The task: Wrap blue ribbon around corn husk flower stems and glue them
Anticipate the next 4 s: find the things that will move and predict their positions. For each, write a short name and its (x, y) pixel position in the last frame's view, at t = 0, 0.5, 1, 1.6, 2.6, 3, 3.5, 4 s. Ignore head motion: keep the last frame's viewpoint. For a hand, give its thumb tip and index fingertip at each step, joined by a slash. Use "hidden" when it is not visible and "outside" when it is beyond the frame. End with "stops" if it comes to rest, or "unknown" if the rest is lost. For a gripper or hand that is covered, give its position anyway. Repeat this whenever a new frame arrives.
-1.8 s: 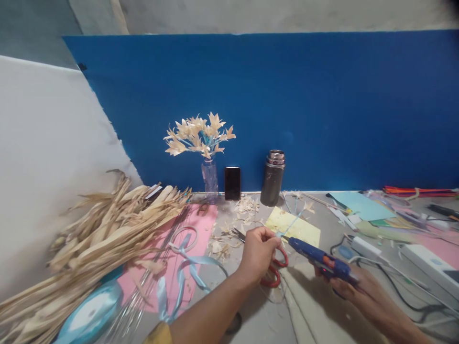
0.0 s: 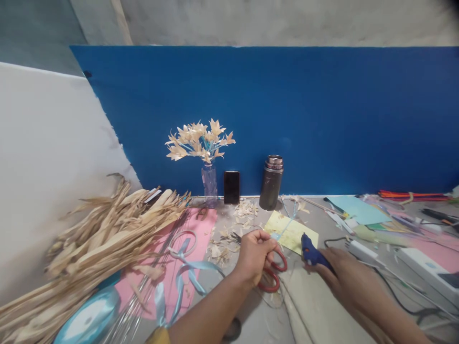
husk flower with blue-wrapped stem: (287, 226) (302, 240) (301, 244) (302, 235) (303, 239) (274, 231) (258, 238) (201, 185)
left hand: (282, 239)/(270, 241) (295, 251)/(281, 251) (297, 251)/(285, 252) (291, 249)/(286, 258) (285, 252)/(290, 266) (255, 242)/(252, 255) (241, 252)/(241, 263) (194, 214)/(190, 221)
right hand: (317, 262)/(316, 263) (319, 228)/(305, 222) (319, 223)/(324, 230) (320, 218)/(310, 222) (308, 219)/(318, 235) (280, 216)/(281, 224) (265, 222)/(273, 236) unknown

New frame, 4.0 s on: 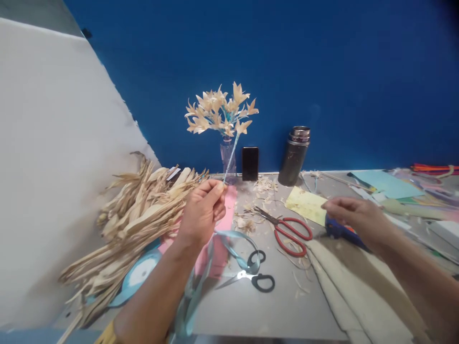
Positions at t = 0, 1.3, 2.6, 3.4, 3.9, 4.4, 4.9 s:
husk flower with blue-wrapped stem: (232, 155) (248, 183) (250, 189) (259, 191) (265, 193) (270, 198) (269, 200)
left hand: (229, 184)/(224, 192) (244, 202)/(238, 208) (247, 205)/(240, 210) unknown

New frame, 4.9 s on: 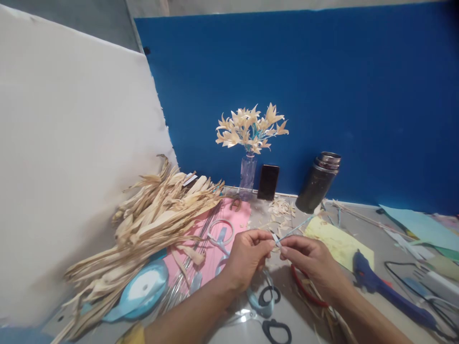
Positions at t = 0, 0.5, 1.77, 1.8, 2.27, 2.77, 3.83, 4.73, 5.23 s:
husk flower with blue-wrapped stem: (295, 229) (297, 237) (302, 233) (302, 233) (301, 233) (297, 232) (283, 231) (267, 219) (277, 229)
left hand: (275, 242)/(274, 241) (271, 250)/(279, 257) (289, 251)/(289, 268) (289, 251)/(289, 268) (291, 254)/(283, 266) (290, 257)/(281, 262) (286, 249)/(282, 261) (279, 242)/(271, 248) (272, 246)/(274, 251)
right hand: (280, 248)/(278, 251) (283, 245)/(290, 260) (291, 255)/(295, 265) (291, 255)/(295, 266) (290, 253)/(296, 265) (288, 252)/(293, 264) (287, 239)/(289, 254) (281, 258)/(280, 269) (278, 257)/(272, 254)

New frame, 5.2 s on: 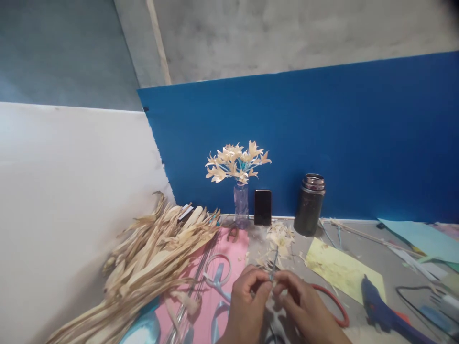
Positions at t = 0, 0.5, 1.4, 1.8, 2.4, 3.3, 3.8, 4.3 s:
husk flower with blue-wrapped stem: (275, 261) (292, 265) (317, 246) (299, 245) (294, 250) (385, 189) (359, 223) (359, 223)
left hand: (270, 283)/(272, 289) (273, 288)/(272, 273) (246, 256)/(249, 263) (246, 259)/(251, 257) (253, 275)/(261, 278) (261, 282)/(263, 301) unknown
right hand: (279, 296)/(272, 292) (274, 294)/(272, 306) (292, 269)/(287, 274) (291, 273)/(283, 278) (287, 274)/(284, 280) (387, 248)/(389, 256) (362, 242)/(364, 235) (383, 225)/(385, 221)

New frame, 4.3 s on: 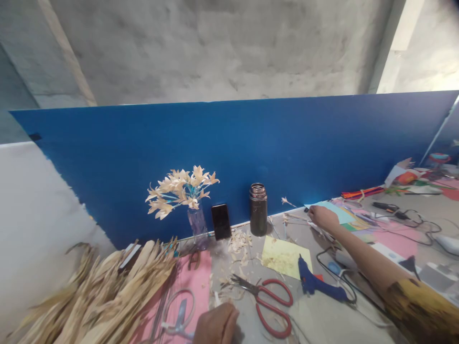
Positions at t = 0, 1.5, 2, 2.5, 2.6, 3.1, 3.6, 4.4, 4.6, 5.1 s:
husk flower on thin wire stem: (294, 205) hidden (138, 330) (151, 323) (153, 323) (160, 321) (155, 328) (175, 323) (198, 294) (196, 274)
husk flower on thin wire stem: hidden hidden (296, 221) (296, 221) (296, 221) (292, 215) (248, 271) (243, 276) (243, 275) (256, 262)
right hand: (306, 214)/(308, 210) (314, 234)/(314, 242) (308, 242)/(307, 237) unknown

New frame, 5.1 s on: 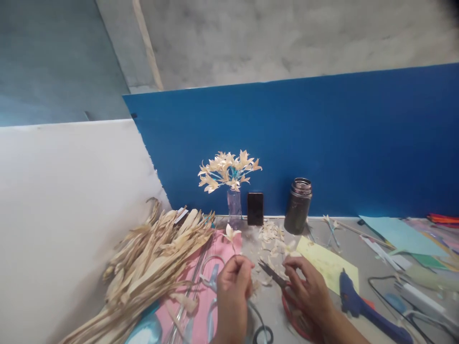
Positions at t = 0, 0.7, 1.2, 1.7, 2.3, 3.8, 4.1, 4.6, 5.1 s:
husk flower on thin wire stem: (233, 245) (251, 261) (264, 260) (282, 275) (283, 271) (316, 208) (295, 221) (352, 204) (350, 219)
husk flower on thin wire stem: (289, 255) (272, 284) (278, 274) (312, 256) (307, 235) (337, 221) (313, 236) (360, 220) (357, 223)
left hand: (248, 259)/(252, 270) (276, 285)/(271, 283) (280, 279)/(275, 279) (288, 285)/(284, 293) (269, 265)/(274, 285) (281, 269)/(273, 247) (323, 305)/(313, 271) (292, 269)/(294, 278) (267, 275)/(269, 282)
right hand: (287, 266)/(282, 270) (281, 283)/(275, 284) (282, 282)/(278, 288) (295, 271)/(290, 276) (299, 258)/(298, 258) (323, 240)/(328, 253) (308, 262)/(310, 270) (353, 234)/(352, 251) (343, 239)/(346, 241)

